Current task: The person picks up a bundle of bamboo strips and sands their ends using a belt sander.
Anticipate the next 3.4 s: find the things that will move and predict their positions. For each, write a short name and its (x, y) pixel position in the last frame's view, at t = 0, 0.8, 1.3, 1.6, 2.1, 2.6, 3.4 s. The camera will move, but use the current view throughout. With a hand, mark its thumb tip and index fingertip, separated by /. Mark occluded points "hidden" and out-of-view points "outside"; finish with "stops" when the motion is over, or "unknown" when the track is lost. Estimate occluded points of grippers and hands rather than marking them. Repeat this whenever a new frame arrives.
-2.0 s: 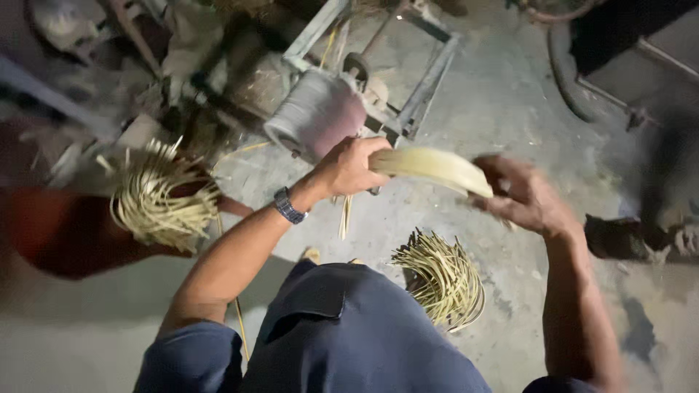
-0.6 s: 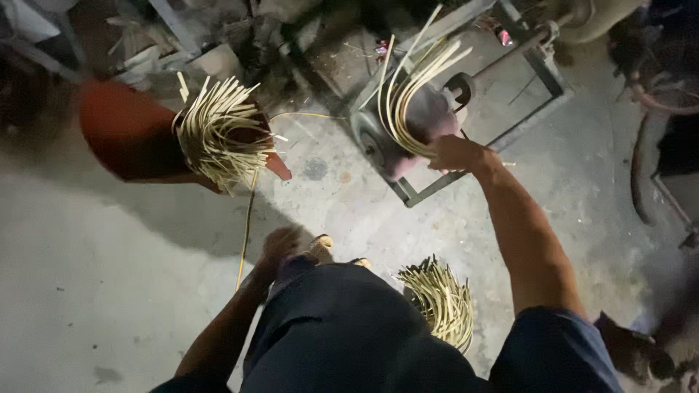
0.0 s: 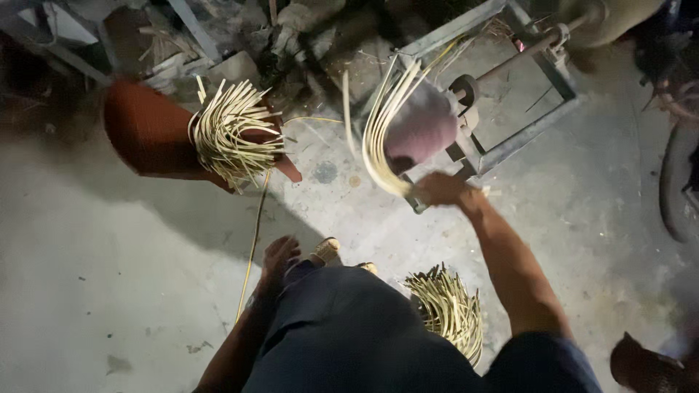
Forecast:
bundle of curved bamboo strips: (378, 133) (470, 175) (497, 252) (505, 299) (481, 357) (417, 302) (439, 313)
left hand: (290, 238)/(294, 236) (437, 202)/(446, 202) (462, 272)/(463, 265) (452, 305)/(457, 294) (416, 324)/(426, 309) (363, 271)/(371, 266) (383, 264)/(394, 258)
right hand: (415, 200)/(414, 197) (402, 256)/(426, 231) (489, 272)/(479, 263) (496, 307)/(481, 293) (460, 336)/(457, 335) (409, 307)/(415, 313) (431, 315)/(435, 312)

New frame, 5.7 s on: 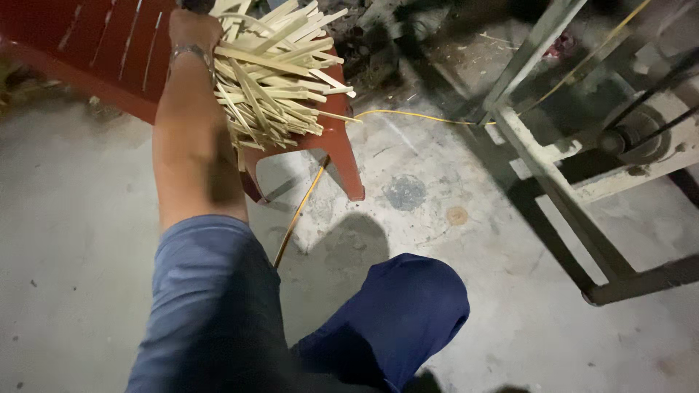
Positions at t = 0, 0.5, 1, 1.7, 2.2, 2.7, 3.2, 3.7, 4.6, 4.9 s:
bundle of curved bamboo strips: hidden hidden hidden hidden (247, 69) (240, 18) outside outside hidden hidden
left hand: (212, 22)/(209, 30) (227, 49)/(225, 48) (210, 61)/(201, 51) (179, 44)/(165, 30) (216, 72)/(214, 74) (239, 76)/(225, 68) (259, 90)/(251, 79) outside unknown

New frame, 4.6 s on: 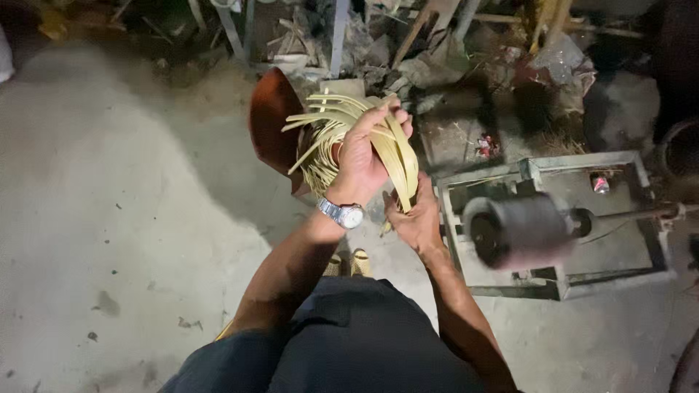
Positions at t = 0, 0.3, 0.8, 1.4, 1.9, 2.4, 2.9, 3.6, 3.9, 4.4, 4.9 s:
bundle of curved bamboo strips: (384, 136) (388, 132) (416, 109) (517, 161) (530, 194) (528, 223) (535, 225) (529, 221) (532, 216) (549, 207) (590, 180)
left hand: (382, 109)/(392, 105) (384, 91)/(387, 96) (422, 64)/(425, 70) (546, 147)/(552, 145) (424, 249)/(422, 249) (379, 272)/(380, 270) (378, 278)/(377, 277) (374, 288)/(372, 286) (379, 289)/(375, 286) (377, 278)/(377, 276) (540, 226)/(541, 136)
right hand: (385, 202)/(413, 164) (386, 215)/(413, 168) (507, 212)/(468, 173) (483, 242)/(492, 223) (529, 245)/(524, 242) (522, 251)/(524, 255) (526, 256)/(530, 260) (525, 257)/(520, 250) (524, 251)/(530, 248) (540, 244)/(546, 244) (634, 269)/(634, 235)

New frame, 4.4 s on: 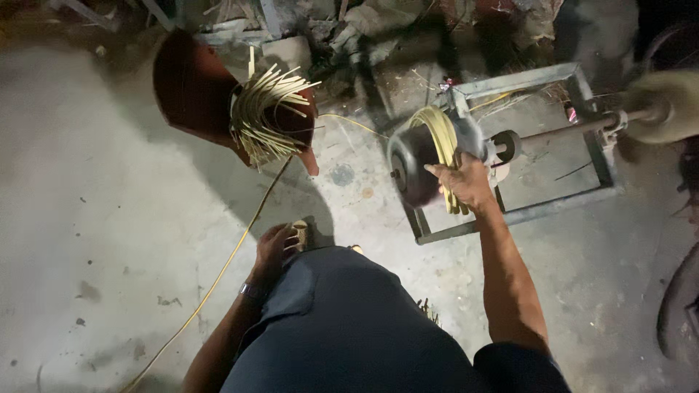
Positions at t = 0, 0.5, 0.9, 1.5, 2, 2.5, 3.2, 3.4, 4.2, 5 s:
bundle of curved bamboo strips: (439, 127) (428, 78) (390, 90) (373, 82) (432, 151) (437, 148) (444, 143) (440, 145) (448, 103) (448, 145)
left hand: (287, 227)/(292, 227) (361, 133)/(325, 25) (360, 140)/(362, 125) (372, 105)/(370, 99) (320, 196)/(322, 191) (298, 217)/(303, 217) (418, 193)/(422, 187) (417, 196)/(414, 203) (461, 150)/(470, 155) (461, 171)/(445, 177)
right hand: (432, 168)/(444, 168) (479, 168)/(483, 134) (462, 172)/(458, 122) (371, 154)/(373, 149) (422, 168)/(429, 178) (432, 171)/(438, 182) (446, 164)/(444, 178) (443, 163)/(441, 173) (459, 173)/(447, 177) (444, 192)/(432, 182)

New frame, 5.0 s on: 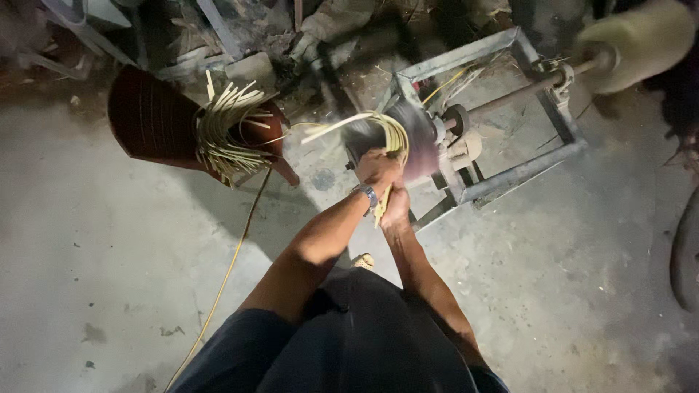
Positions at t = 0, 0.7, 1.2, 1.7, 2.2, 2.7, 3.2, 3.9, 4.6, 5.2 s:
bundle of curved bamboo strips: (389, 129) (394, 120) (392, 125) (380, 56) (395, 98) (387, 109) (374, 111) (333, 118) (350, 114) (374, 128)
left hand: (403, 151)/(392, 161) (410, 144)/(396, 150) (395, 148)/(387, 148) (384, 94)/(393, 93) (406, 187)/(396, 145) (404, 186)/(397, 146) (400, 185)/(393, 146) (345, 146)/(349, 140) (361, 141)/(362, 136) (382, 148)/(378, 156)
right hand: (395, 175)/(382, 168) (400, 164)/(387, 156) (396, 161)/(383, 154) (397, 111)/(399, 112) (430, 170)/(427, 160) (409, 167)/(412, 161) (404, 169)/(410, 164) (359, 164)/(363, 171) (367, 155)/(367, 167) (385, 153)/(381, 162)

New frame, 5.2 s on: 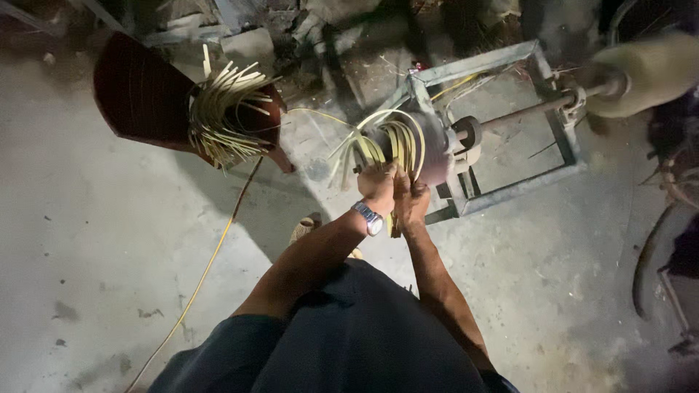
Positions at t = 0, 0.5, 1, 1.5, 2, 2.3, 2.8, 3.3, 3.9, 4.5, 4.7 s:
bundle of curved bamboo strips: (391, 140) (389, 144) (396, 142) (394, 142) (386, 139) (381, 90) (340, 104) (321, 197) (283, 151) (404, 113) (426, 109)
left hand: (396, 160)/(391, 168) (393, 163)/(388, 171) (400, 160)/(395, 167) (389, 163)/(398, 170) (380, 158)/(386, 159) (374, 129)/(383, 140) (354, 155)/(340, 133) (267, 225)/(298, 198) (218, 177)/(229, 166) (348, 177)/(313, 131) (372, 187)/(330, 137)
right hand: (401, 168)/(395, 176) (400, 171)/(396, 178) (410, 167)/(403, 178) (403, 178)/(406, 172) (399, 166)/(403, 184) (395, 144)/(394, 143) (335, 211)/(341, 181) (386, 233)/(383, 95) (343, 214)/(314, 151) (403, 140)/(407, 122) (426, 135)/(435, 130)

